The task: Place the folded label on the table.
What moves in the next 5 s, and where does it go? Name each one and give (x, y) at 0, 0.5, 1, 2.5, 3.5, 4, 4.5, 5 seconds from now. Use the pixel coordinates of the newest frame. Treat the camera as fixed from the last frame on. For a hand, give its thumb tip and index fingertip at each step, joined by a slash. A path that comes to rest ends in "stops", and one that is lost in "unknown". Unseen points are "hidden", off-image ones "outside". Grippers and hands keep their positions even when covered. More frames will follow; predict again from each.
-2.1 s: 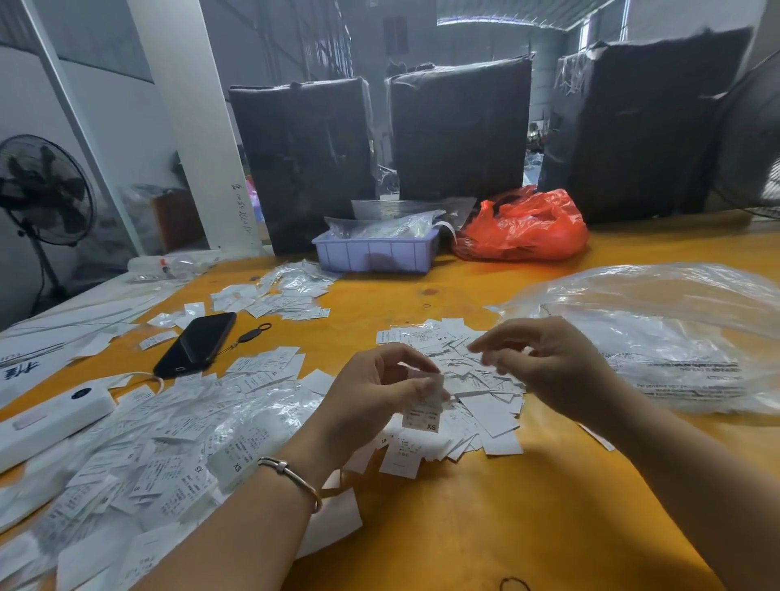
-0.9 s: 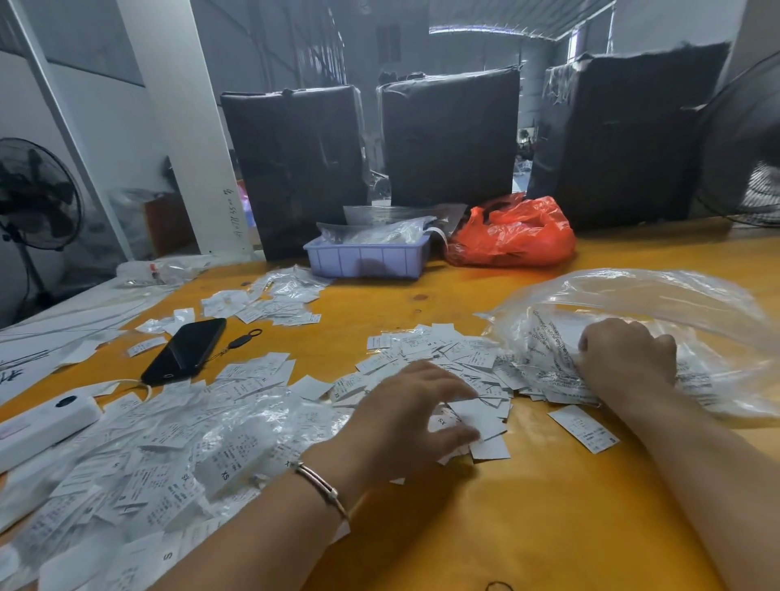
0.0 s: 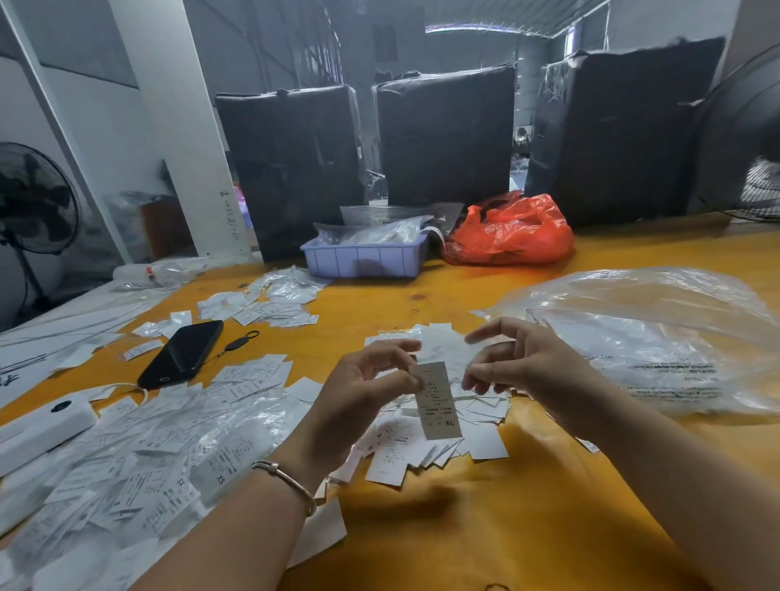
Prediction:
white printed label: (435, 400) (448, 382) (486, 356) (469, 333) (465, 325) (477, 337) (456, 374) (435, 400)
small clear plastic sleeve: hidden hidden (414, 351) (439, 391) (444, 394) (434, 394) (433, 399) (432, 404)
left hand: (419, 385)/(416, 388) (420, 371)/(427, 373) (420, 370)/(407, 325) (433, 376)/(435, 378) (446, 383)/(440, 363) (437, 370)/(436, 360) (430, 371)/(443, 370) (428, 368)/(442, 367)
right hand: (470, 373)/(465, 345) (440, 363)/(447, 361) (492, 355)/(457, 334) (471, 338)/(469, 288) (458, 336)/(462, 282) (480, 345)/(464, 287) (466, 343)/(454, 320) (453, 358)/(446, 363)

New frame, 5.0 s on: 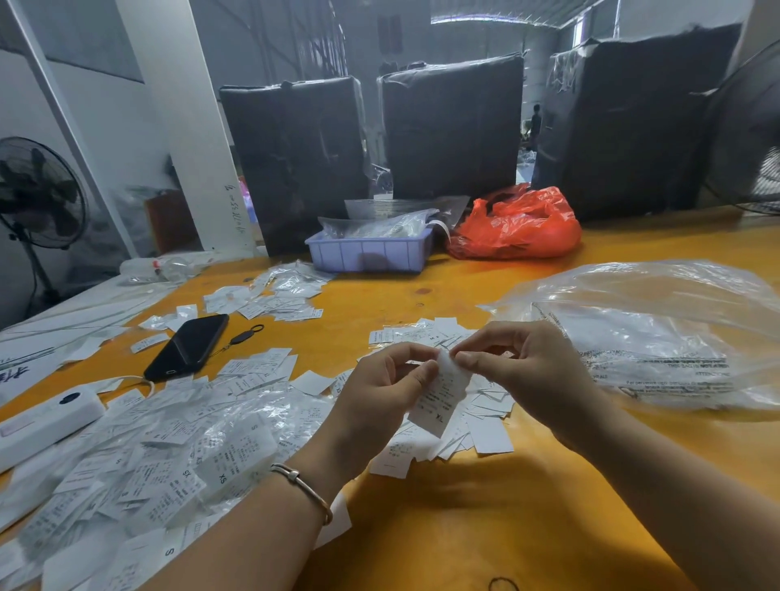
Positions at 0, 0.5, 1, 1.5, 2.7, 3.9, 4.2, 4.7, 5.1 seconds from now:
white printed label: (440, 394) (383, 373) hidden hidden hidden hidden hidden hidden hidden
small clear plastic sleeve: (438, 397) (382, 376) hidden hidden hidden hidden hidden hidden hidden
white printed label: hidden hidden hidden hidden hidden (425, 386) (427, 394) (454, 363) (482, 302)
small clear plastic sleeve: hidden hidden hidden hidden hidden (440, 367) (442, 373) (444, 406) (429, 376)
left hand: (433, 361)/(448, 360) (376, 345)/(394, 343) (276, 393)/(287, 388) (362, 379)/(373, 372) (401, 372)/(395, 381) (421, 355)/(440, 377) (432, 382)/(432, 382) (442, 392)/(440, 393) (428, 373)/(424, 370)
right hand: (459, 351)/(452, 357) (474, 356)/(467, 355) (475, 357)/(469, 358) (578, 342)/(563, 323) (558, 319)/(546, 321) (439, 402)/(433, 333) (460, 341)/(449, 346) (462, 360)/(465, 365) (487, 315)/(504, 242)

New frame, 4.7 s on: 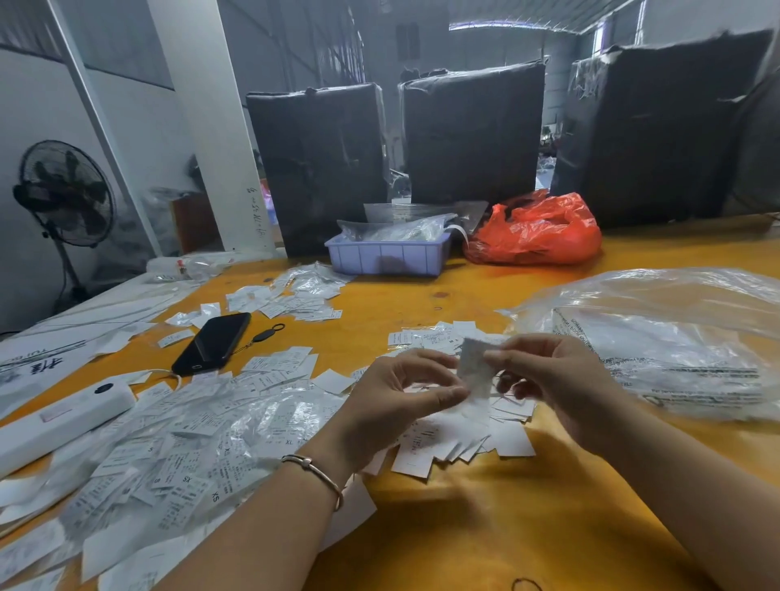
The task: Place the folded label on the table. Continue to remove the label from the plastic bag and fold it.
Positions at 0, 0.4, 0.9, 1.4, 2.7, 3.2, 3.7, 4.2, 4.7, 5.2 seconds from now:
white printed label: (477, 366) (508, 305) (490, 329) (483, 337) (478, 356) (456, 379) (441, 397) (315, 358) hidden hidden
small clear plastic sleeve: (467, 408) (452, 377) (453, 379) (456, 383) (453, 386) (451, 388) (439, 400) (316, 361) hidden hidden
left hand: (465, 394)/(462, 395) (452, 374)/(448, 372) (453, 369)/(449, 371) (453, 372)/(449, 373) (450, 372)/(450, 374) (457, 377)/(455, 376) (453, 377)/(452, 377) (307, 325)/(315, 327) (296, 358)/(310, 344) (457, 396)/(453, 349)
right hand: (485, 363)/(487, 368) (513, 318)/(531, 246) (492, 329)/(497, 265) (487, 334)/(484, 295) (495, 340)/(469, 319) (468, 364)/(462, 357) (463, 379)/(447, 375) (477, 361)/(472, 359) (557, 342)/(546, 343) (608, 352)/(608, 349)

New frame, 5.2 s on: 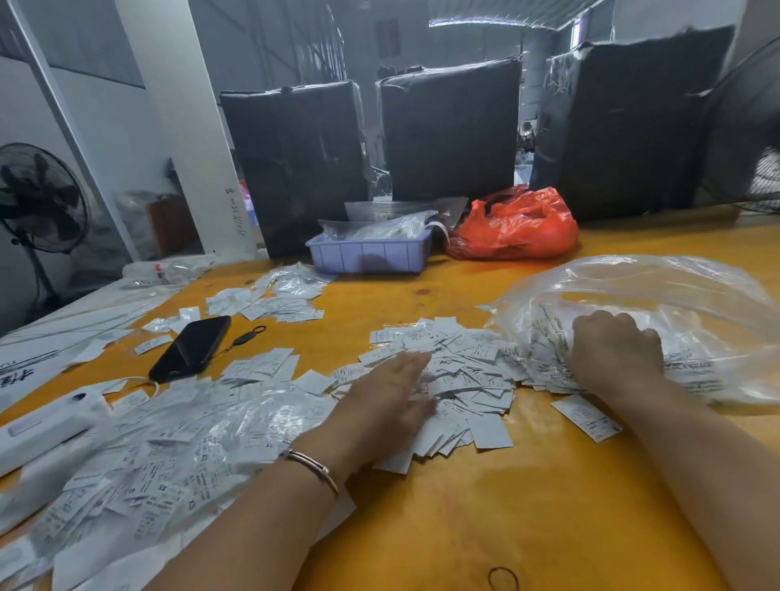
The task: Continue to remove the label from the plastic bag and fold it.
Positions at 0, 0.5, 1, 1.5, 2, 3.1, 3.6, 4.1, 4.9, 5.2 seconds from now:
white printed label: hidden hidden (412, 375) (424, 373) (426, 372) (409, 372) (422, 374) (442, 372) (443, 370) (459, 365)
small clear plastic sleeve: hidden hidden hidden hidden hidden hidden hidden (450, 390) (424, 355) (430, 364)
left hand: (436, 392)/(432, 345) (418, 376)/(423, 367) (396, 371)/(412, 361) (414, 354)/(425, 369) (424, 375)/(418, 379) (413, 371)/(410, 379) (420, 377)/(422, 378) (439, 396)/(437, 393) (413, 365)/(417, 363) (436, 408)/(433, 405)
right hand: (582, 343)/(583, 339) (592, 336)/(586, 332) (579, 317)/(572, 324) (453, 362)/(433, 360) (448, 368)/(442, 374) (607, 324)/(625, 315) (489, 338)/(487, 342) (445, 374)/(449, 377) (440, 365)/(432, 374) (444, 360)/(445, 377)

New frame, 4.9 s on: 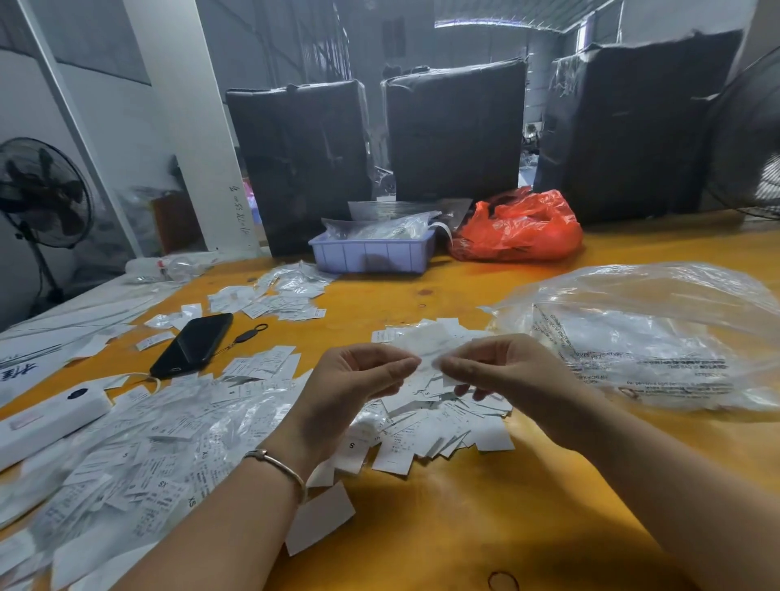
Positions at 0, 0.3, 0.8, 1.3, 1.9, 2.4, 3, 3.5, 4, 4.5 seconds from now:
white printed label: (446, 372) (462, 366) (484, 339) (462, 335) (465, 350) (465, 383) (464, 379) (469, 360) (453, 387) (484, 315)
small clear plastic sleeve: (427, 356) (433, 365) (436, 381) (435, 390) (436, 390) (446, 414) (446, 411) (444, 401) stops
left hand: (416, 366)/(420, 363) (438, 409)/(435, 406) (429, 376)/(428, 376) (434, 383)/(427, 380) (434, 384)/(430, 380) (445, 403)/(444, 400) (442, 402)/(441, 399) (439, 396)/(436, 393) (435, 378)/(434, 379) (441, 387)/(437, 381)
right hand: (443, 367)/(435, 375) (447, 361)/(448, 378) (471, 357)/(462, 319) (477, 337)/(467, 329) (474, 348)/(462, 340) (474, 371)/(455, 377) (473, 375)/(463, 380) (478, 356)/(459, 352) (444, 371)/(442, 379) (476, 328)/(482, 283)

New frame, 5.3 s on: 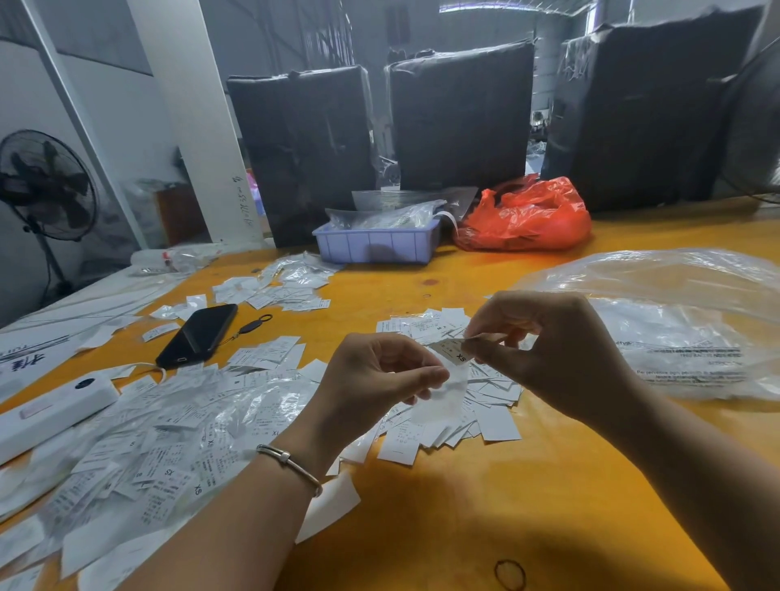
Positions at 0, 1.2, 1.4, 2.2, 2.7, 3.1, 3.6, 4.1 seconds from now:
white printed label: (457, 349) (453, 368) (442, 379) (428, 390) (409, 384) hidden hidden hidden
small clear plastic sleeve: (447, 388) (440, 384) (438, 385) (426, 392) (408, 386) hidden hidden hidden
left hand: (447, 374)/(444, 370) (447, 371)/(447, 370) (446, 375)/(446, 375) (444, 372)/(444, 369) (427, 363)/(431, 357) (305, 350)/(308, 367) (286, 364)/(299, 368) (386, 348)/(392, 329)
right hand: (463, 347)/(466, 340) (463, 354)/(458, 344) (450, 363)/(448, 348) (453, 369)/(436, 361) (506, 323)/(488, 324) (599, 331)/(593, 305) (604, 324)/(600, 336) (477, 341)/(483, 347)

